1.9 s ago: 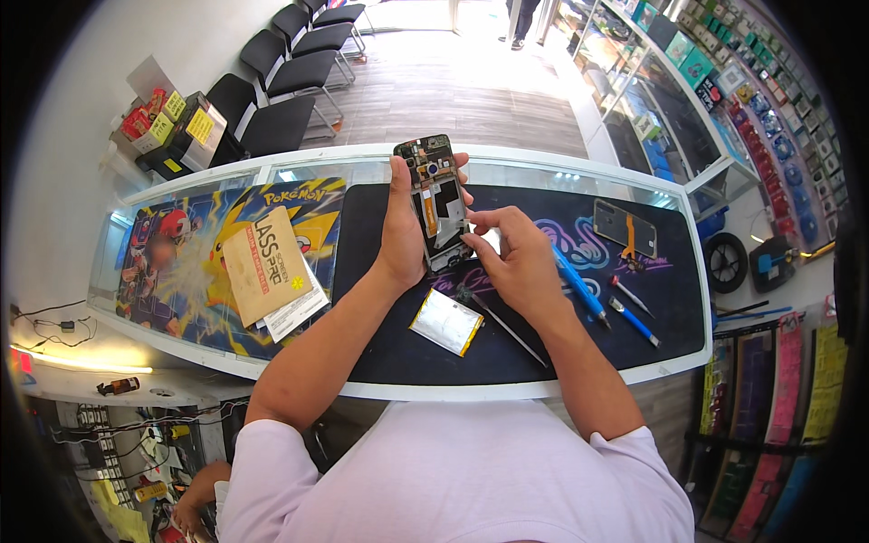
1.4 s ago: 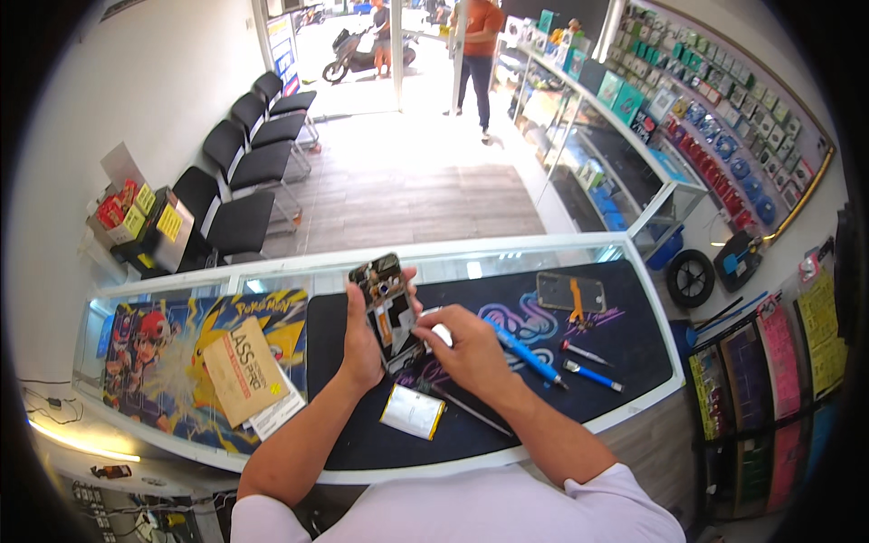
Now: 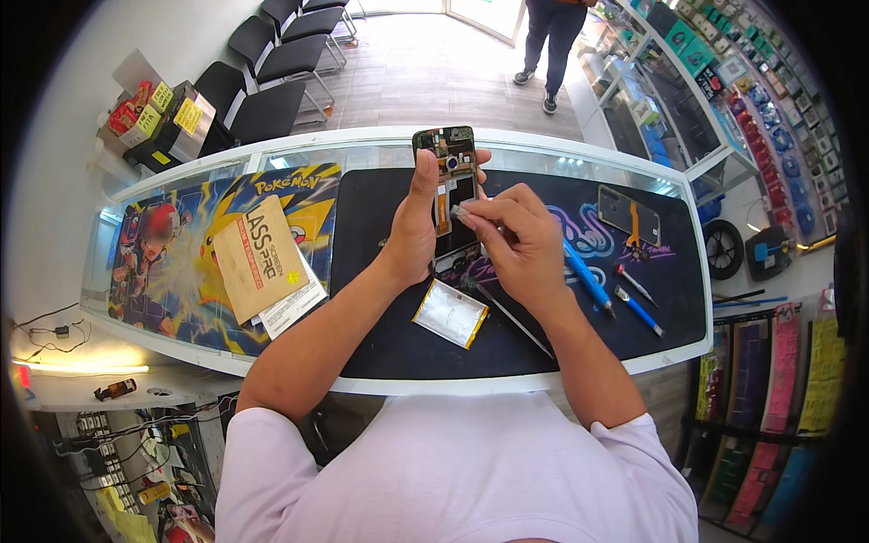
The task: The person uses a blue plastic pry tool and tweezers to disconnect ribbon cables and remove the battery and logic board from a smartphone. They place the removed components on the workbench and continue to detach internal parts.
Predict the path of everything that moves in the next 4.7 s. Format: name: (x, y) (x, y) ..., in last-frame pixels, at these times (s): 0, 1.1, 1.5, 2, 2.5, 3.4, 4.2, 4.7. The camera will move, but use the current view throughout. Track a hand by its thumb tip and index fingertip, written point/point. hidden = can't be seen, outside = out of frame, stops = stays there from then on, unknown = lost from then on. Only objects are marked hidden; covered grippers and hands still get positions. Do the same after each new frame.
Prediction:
opened smartphone chassis with logic board: (448, 197) (451, 202) (435, 181) (438, 179) (453, 194) (441, 187) (447, 192) (448, 193)
clear plastic adhesive film: (460, 213) (487, 232) (480, 219) (482, 202) (491, 214) (484, 200) (499, 200) (505, 198)
round fingerprint sensor with flex cable: (451, 163) (440, 155) (423, 153) (426, 162) (446, 161) hidden (434, 164) (436, 162)
left hand: (406, 147)/(482, 154) (402, 133)/(486, 154) (407, 166)/(452, 132) (419, 172)/(449, 133) (419, 153)/(482, 148) (402, 174)/(451, 138) (399, 160)/(467, 140) (402, 160)/(471, 139)
right hand: (461, 233)/(464, 205) (517, 226)/(512, 232) (471, 223)/(484, 227) (467, 223)/(477, 223) (474, 240)/(488, 240) (470, 229)/(479, 230) (498, 227)/(509, 217) (506, 222)/(518, 214)

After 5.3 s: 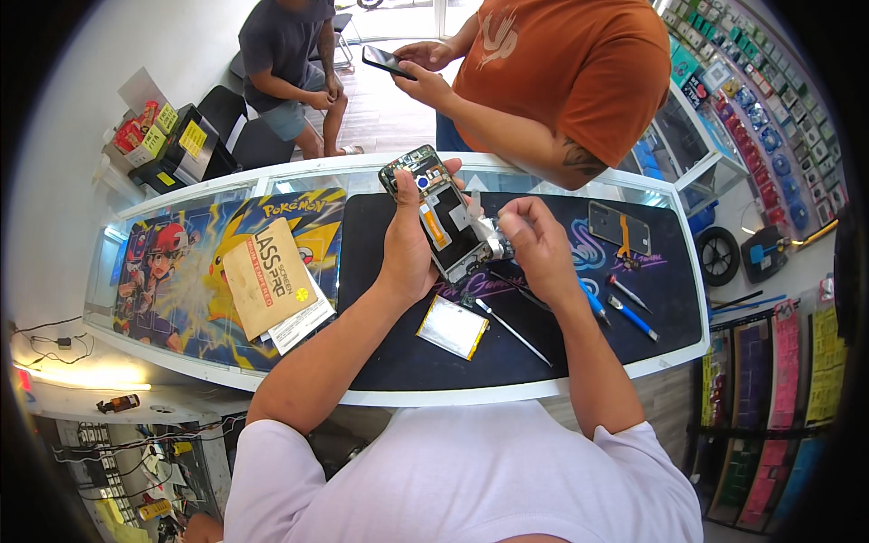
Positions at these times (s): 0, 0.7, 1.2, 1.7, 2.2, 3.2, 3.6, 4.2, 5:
opened smartphone chassis with logic board: (437, 213) (450, 218) (428, 216) (429, 216) (426, 210) (421, 208) (368, 159) (231, 350) (275, 344)
clear plastic adhesive film: (490, 231) (501, 211) (547, 204) (525, 238) (507, 262) (550, 194) (554, 217) (458, 256) (347, 301)
round fingerprint sensor with flex cable: (422, 182) (434, 185) (411, 183) (415, 184) (418, 187) (406, 175) (342, 116) (196, 333) (248, 315)
left hand: (394, 173)/(458, 169) (403, 166)/(472, 172) (369, 171)/(455, 166) (372, 171)/(453, 165) (375, 179)/(449, 164) (361, 165)/(443, 155) (287, 120)/(383, 98) (167, 346)/(210, 288) (215, 323)/(267, 282)
right hand: (489, 230)/(500, 221) (493, 220)/(503, 232) (550, 182)/(548, 197) (525, 243)/(531, 250) (492, 265)/(508, 269) (559, 186)/(562, 199) (562, 175)/(535, 207) (328, 245)/(313, 231) (377, 172)/(383, 188)

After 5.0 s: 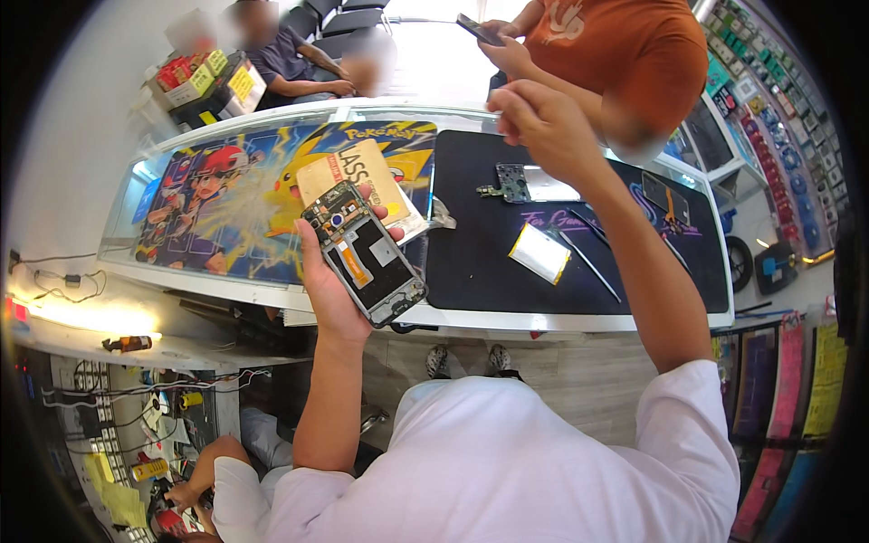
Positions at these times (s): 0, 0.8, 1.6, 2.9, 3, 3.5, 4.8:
opened smartphone chassis with logic board: (363, 252) (603, 250) (642, 260) (635, 245) (635, 244) stops
round fingerprint sensor with flex cable: (337, 219) (605, 217) (645, 232) (636, 229) (635, 227) stops
left hand: (295, 222)/(362, 187) (582, 192)/(608, 206) (621, 198)/(647, 202) (606, 194)/(634, 198) (603, 191)/(634, 197) (613, 190)/(627, 194) (615, 188)/(632, 191)
right hand: (500, 98)/(494, 117) (640, 254)/(589, 249) (667, 255)/(621, 258) (694, 222)/(655, 210) (690, 220)/(651, 209) (653, 242)/(653, 217) (650, 229)/(650, 221)

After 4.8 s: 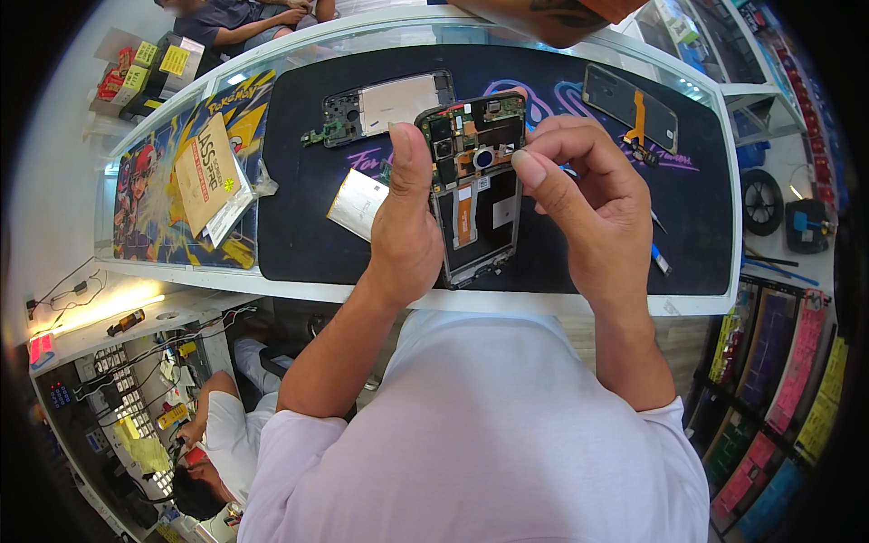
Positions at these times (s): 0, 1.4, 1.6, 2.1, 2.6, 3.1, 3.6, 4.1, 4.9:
opened smartphone chassis with logic board: (477, 190) (486, 169) (487, 174) (487, 192) (520, 207) (543, 223) (564, 233) (553, 259) (539, 255)
round fingerprint sensor with flex cable: (483, 159) hidden hidden (504, 173) (660, 162) hidden hidden hidden hidden
left hand: (376, 120)/(499, 99) (442, 118)/(512, 106) (437, 106)/(518, 111) (419, 95)/(530, 126) (451, 87)/(573, 129) (472, 95)/(599, 143) (515, 135)/(607, 171) (542, 169)/(601, 186) (498, 157)/(594, 193)
right hand: (517, 170)/(524, 154) (504, 180)/(518, 144) (509, 180)/(520, 148) (518, 197)/(533, 176) (656, 179)/(665, 147) (670, 196)/(670, 190) (615, 251)/(651, 171) (583, 244)/(598, 160) (563, 249)/(580, 156)

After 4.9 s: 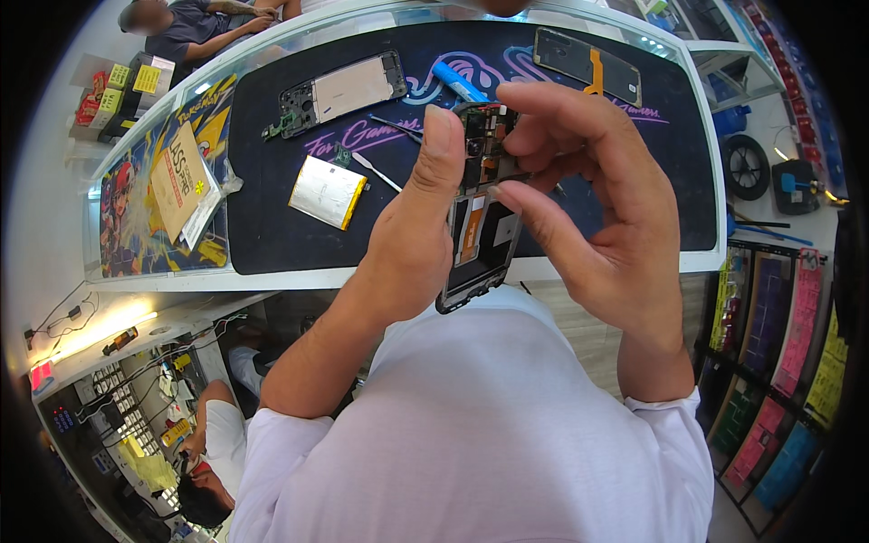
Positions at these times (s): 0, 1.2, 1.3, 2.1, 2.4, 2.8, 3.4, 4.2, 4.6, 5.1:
opened smartphone chassis with logic board: (483, 206) (488, 184) (491, 186) (475, 180) (483, 174) (488, 178) (487, 172) (465, 150) (460, 156) (454, 158)
left hand: (416, 106)/(541, 141) (400, 83)/(526, 93) (407, 81)/(527, 93) (350, 44)/(482, 33) (366, 84)/(469, 26) (387, 84)/(473, 30) (381, 47)/(476, 23) (334, 46)/(452, 15) (345, 65)/(446, 17) (312, 29)/(459, 9)
right hand: (510, 198)/(504, 93) (530, 191)/(557, 104) (529, 190)/(559, 99) (523, 230)/(566, 78) (534, 267)/(593, 75) (496, 308)/(577, 80) (450, 292)/(526, 72) (480, 300)/(550, 49) (454, 314)/(507, 45) (433, 328)/(454, 71)

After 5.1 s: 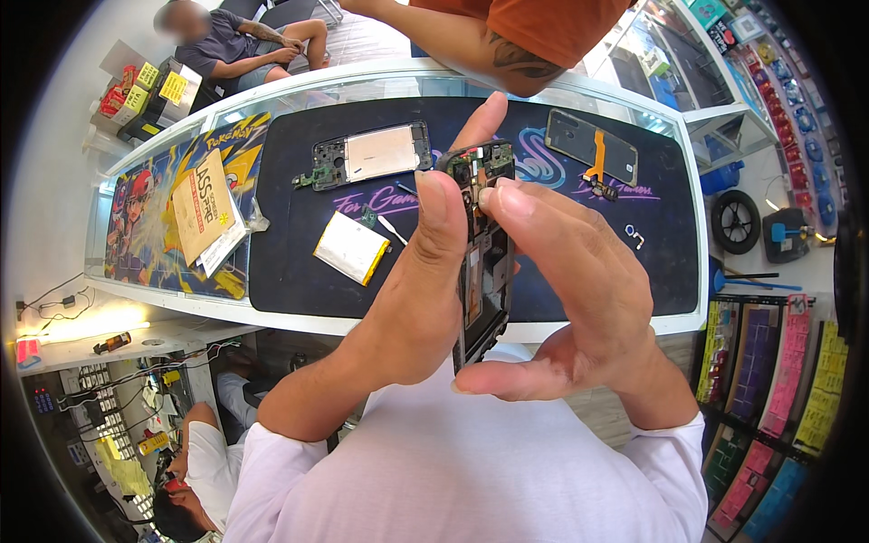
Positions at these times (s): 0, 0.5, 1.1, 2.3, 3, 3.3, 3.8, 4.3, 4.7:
opened smartphone chassis with logic board: (486, 254) (470, 247) (428, 245) (451, 240) (473, 221) stops
left hand: (408, 151)/(496, 112) (358, 148)/(477, 106) (356, 164)/(451, 118) (421, 243)/(389, 140) (441, 218)/(436, 195) (444, 215)/(438, 195) (443, 222)/(434, 208) (454, 218)/(435, 207) (457, 215)/(434, 205)
right hand: (451, 380)/(499, 194) (455, 386)/(524, 159) (545, 248)/(534, 190) (514, 274)/(487, 255) (498, 280)/(499, 243) (503, 282)/(503, 246) (505, 285)/(500, 250) (511, 281)/(503, 248) (512, 276)/(503, 241)

